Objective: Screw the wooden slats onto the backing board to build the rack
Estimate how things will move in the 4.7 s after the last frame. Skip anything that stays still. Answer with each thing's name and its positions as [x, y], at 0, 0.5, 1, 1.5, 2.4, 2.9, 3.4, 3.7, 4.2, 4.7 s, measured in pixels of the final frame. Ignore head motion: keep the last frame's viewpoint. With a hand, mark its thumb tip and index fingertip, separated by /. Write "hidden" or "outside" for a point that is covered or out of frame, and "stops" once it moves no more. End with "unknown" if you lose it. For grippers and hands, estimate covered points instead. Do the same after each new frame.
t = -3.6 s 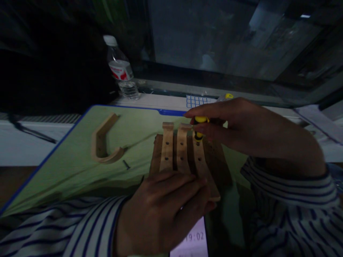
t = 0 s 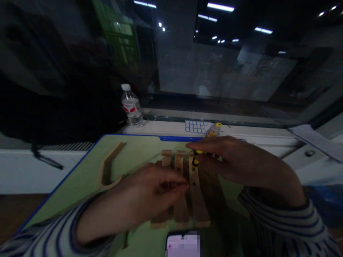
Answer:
left hand: [185, 188]/[192, 191] [192, 165]/[192, 167] [193, 167]/[195, 169] [194, 167]/[193, 170] [192, 167]/[193, 169] [193, 168]/[193, 173] [191, 168]/[195, 173] [194, 169]/[200, 170] [193, 166]/[195, 171] [190, 166]/[193, 174]
right hand: [201, 159]/[185, 154] [197, 161]/[186, 160] [196, 161]/[191, 157] [197, 160]/[188, 152] [194, 158]/[188, 154] [195, 160]/[192, 162] [192, 158]/[192, 161] [195, 158]/[192, 158] [194, 158]/[195, 156] [194, 156]/[195, 157]

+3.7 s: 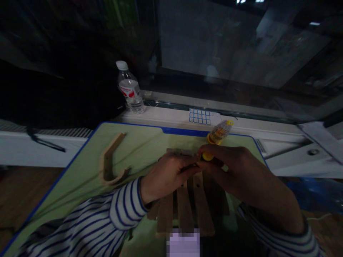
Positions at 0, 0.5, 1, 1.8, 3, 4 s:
yellow and black screwdriver: [207, 156] hidden hidden hidden [207, 166] hidden
left hand: [198, 170]/[204, 171] [197, 167]/[199, 172] [194, 167]/[196, 175] [199, 168]/[196, 172] [201, 170]/[208, 166] [199, 168]/[205, 168]
right hand: [202, 165]/[198, 162] [200, 163]/[201, 159] [200, 160]/[201, 161] [203, 159]/[205, 156] [233, 177]/[208, 167] unknown

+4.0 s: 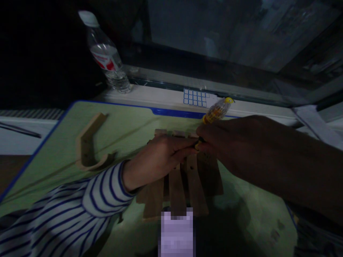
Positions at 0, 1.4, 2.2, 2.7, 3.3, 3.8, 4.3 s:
yellow and black screwdriver: hidden [198, 141] [197, 137] [203, 135] [197, 143] [199, 141] [202, 138]
left hand: [192, 150]/[199, 149] [193, 150]/[200, 150] [190, 149]/[202, 151] [194, 150]/[199, 149] [194, 150]/[194, 153] stops

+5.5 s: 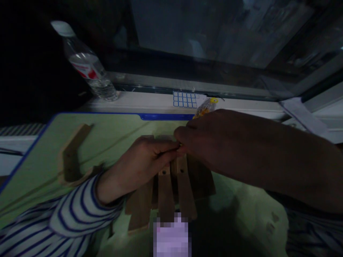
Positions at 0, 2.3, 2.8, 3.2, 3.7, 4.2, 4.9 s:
left hand: [180, 153]/[180, 160] [180, 154]/[182, 163] [180, 153]/[189, 153] [181, 154]/[191, 153] [183, 154]/[188, 153] [182, 154]/[189, 153] [181, 154]/[190, 155]

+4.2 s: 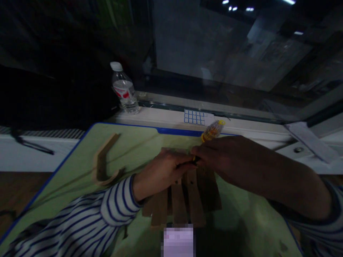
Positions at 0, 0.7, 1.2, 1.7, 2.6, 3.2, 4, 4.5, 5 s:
right hand: [209, 163]/[196, 161] [214, 166]/[195, 161] [206, 164]/[196, 162] [213, 159]/[197, 166] [207, 167]/[195, 165] [207, 163]/[191, 161] [206, 162]/[197, 163] [202, 165]/[195, 167] [203, 164]/[200, 168]

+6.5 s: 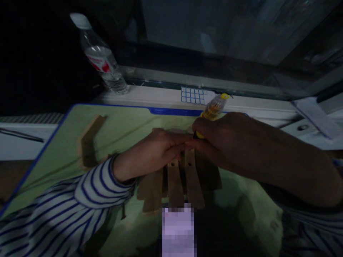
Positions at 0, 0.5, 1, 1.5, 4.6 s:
yellow and black screwdriver: [199, 134] [199, 133] [247, 145] [240, 175] hidden
left hand: [185, 146]/[199, 146] [186, 145]/[202, 143] [180, 141]/[187, 125] [161, 212]/[165, 189] [82, 198]/[92, 186]
right hand: [198, 145]/[198, 139] [198, 143]/[203, 142] [253, 157]/[241, 139] [245, 187]/[244, 176] outside/[194, 241]

